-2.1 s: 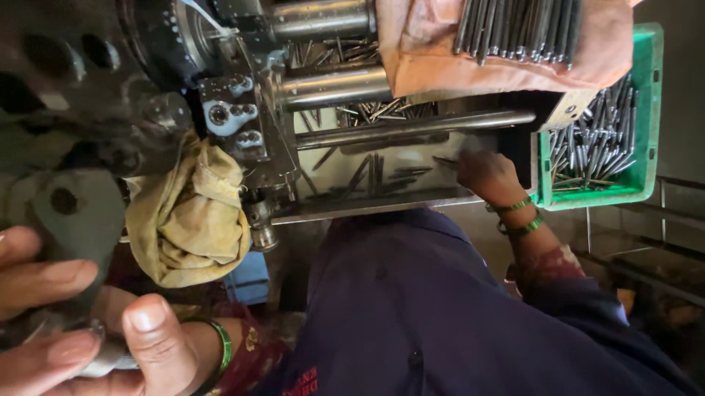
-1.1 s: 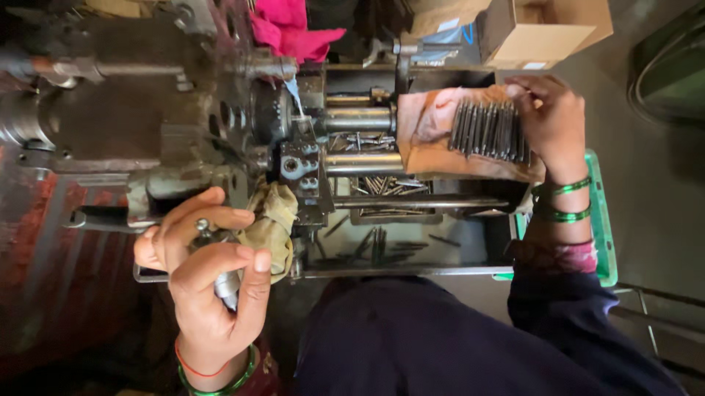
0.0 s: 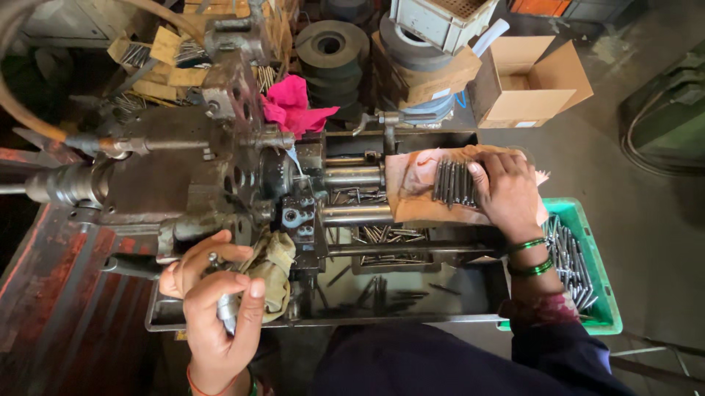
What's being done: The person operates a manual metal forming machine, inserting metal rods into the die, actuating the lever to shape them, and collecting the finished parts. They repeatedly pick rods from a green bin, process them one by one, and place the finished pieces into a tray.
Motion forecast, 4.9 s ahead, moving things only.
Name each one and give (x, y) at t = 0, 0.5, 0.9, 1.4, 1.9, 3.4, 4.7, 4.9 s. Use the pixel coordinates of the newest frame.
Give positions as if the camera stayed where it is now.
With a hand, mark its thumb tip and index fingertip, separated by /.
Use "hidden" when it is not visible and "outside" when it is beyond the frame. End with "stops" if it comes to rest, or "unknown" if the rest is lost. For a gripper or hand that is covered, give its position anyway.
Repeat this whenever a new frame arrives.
steel rod: hidden hidden hidden hidden hidden (340, 179) (356, 167) (339, 165)
machine lever with silver handle: (228, 308) (238, 306) (250, 304) (250, 301) (244, 304) hidden hidden hidden
left hand: (263, 279)/(243, 277) (270, 274)/(252, 273) (277, 273)/(261, 275) (279, 272)/(265, 274) (271, 277)/(261, 277) (226, 268)/(223, 247) (216, 257)/(244, 241) (223, 253)/(253, 246)
right hand: (468, 168)/(479, 160) (455, 211)/(474, 155) (464, 205)/(478, 153) (456, 201)/(469, 157) (449, 193)/(460, 163) (326, 178)/(320, 167) (337, 154)/(340, 148) (333, 159)/(342, 155)

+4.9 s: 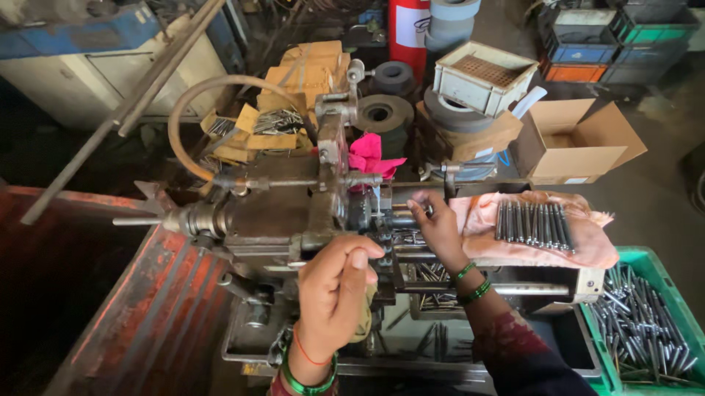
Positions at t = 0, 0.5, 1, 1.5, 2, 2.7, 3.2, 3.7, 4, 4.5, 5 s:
steel rod: (412, 207) (406, 220) (392, 222) (394, 221) (397, 226) (398, 227) (400, 227) (403, 227) (409, 230) (400, 228) (394, 233)
right hand: (408, 201)/(415, 198) (404, 217)/(406, 213) (385, 214)/(391, 216) (391, 217)/(384, 213) (398, 218)/(399, 217) (388, 218)/(387, 214) (430, 208)/(426, 204) (403, 211)/(393, 204) (426, 165)/(401, 146) (424, 196)/(400, 168) (430, 238)/(411, 200)

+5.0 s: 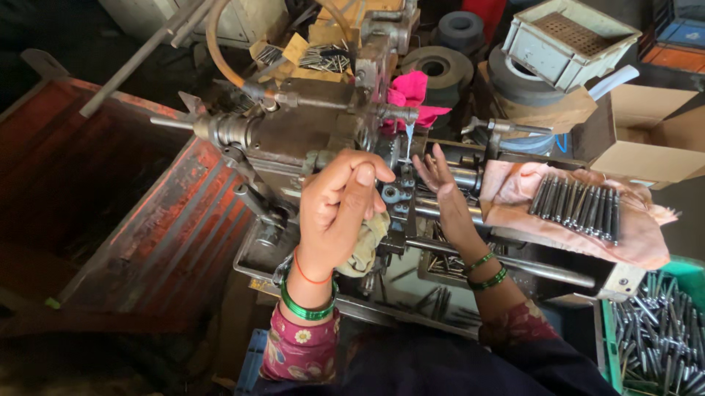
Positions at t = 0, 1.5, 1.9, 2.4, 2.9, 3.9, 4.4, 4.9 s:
steel rod: hidden hidden hidden hidden hidden (609, 213) (615, 216) (553, 200)
left hand: (365, 170)/(386, 178) (365, 171)/(386, 178) (364, 170)/(385, 178) (366, 171)/(386, 179) (364, 173)/(382, 178) (354, 173)/(368, 180) (352, 172)/(369, 178) (360, 170)/(377, 184)
right hand: (448, 187)/(439, 146) (439, 191)/(433, 151) (437, 192)/(431, 152) (438, 191)/(431, 152) (441, 188)/(435, 150) (616, 193)/(628, 200) (616, 198)/(629, 207) (506, 182)/(508, 177)

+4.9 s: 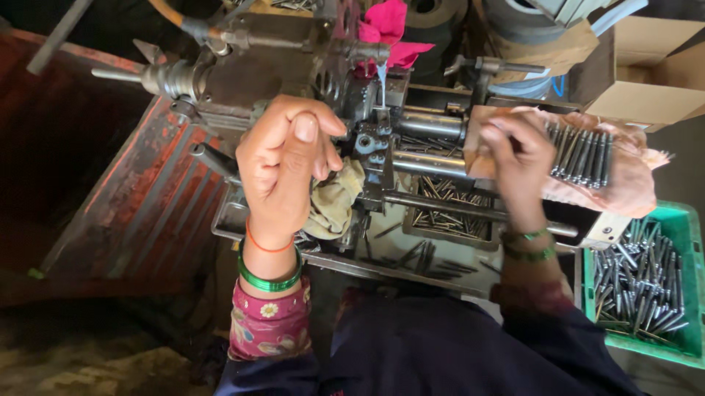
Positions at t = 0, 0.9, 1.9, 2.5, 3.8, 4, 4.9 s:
steel rod: (539, 146) (436, 122) stops
yellowish rag: (334, 200) (334, 200) (334, 200) (336, 192) (179, 230) (187, 220) (231, 199)
left hand: (307, 117)/(332, 134) (304, 120)/(333, 134) (301, 120)/(331, 131) (337, 221)/(288, 187) (181, 231)/(166, 240) (206, 202)/(179, 204) (298, 180)/(300, 175)
right hand: (489, 128)/(491, 122) (423, 125)/(421, 121) (422, 126)/(420, 122) (420, 125)/(419, 120) (420, 128)/(419, 122) (420, 129)/(420, 124) (422, 124)/(420, 117)

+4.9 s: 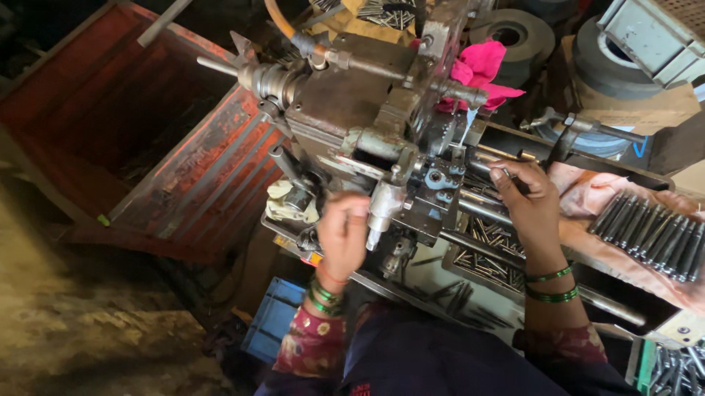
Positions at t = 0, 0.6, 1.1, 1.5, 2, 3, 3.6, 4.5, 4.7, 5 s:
steel rod: (504, 172) (500, 170) (490, 165) (461, 148) (455, 146) (453, 146) (513, 159) (462, 149) (456, 148) (455, 147)
left hand: (359, 205)/(362, 200) (382, 217)/(386, 204) (382, 218)/(380, 209) (381, 219)/(379, 210) (379, 218)/(379, 208) (377, 216)/(384, 208) (379, 211)/(386, 207) (380, 212)/(383, 209) stops
right hand: (494, 174)/(494, 166) (492, 175)/(491, 165) (486, 169)/(488, 164) (469, 149)/(475, 152) (459, 148)/(465, 149) (459, 148)/(466, 152) (521, 156)/(515, 157) (482, 171)/(483, 141) (477, 169)/(467, 139) (466, 182)/(469, 145)

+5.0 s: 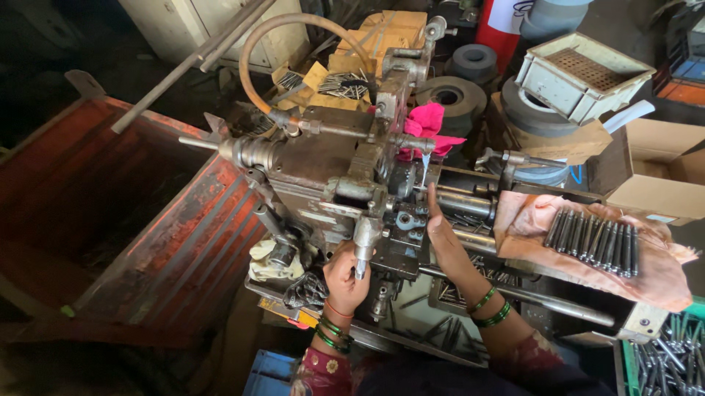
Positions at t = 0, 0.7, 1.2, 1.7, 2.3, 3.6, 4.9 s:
machine lever with silver handle: (366, 235) (361, 239) (360, 248) (365, 251) (368, 243) (368, 238) (376, 237)

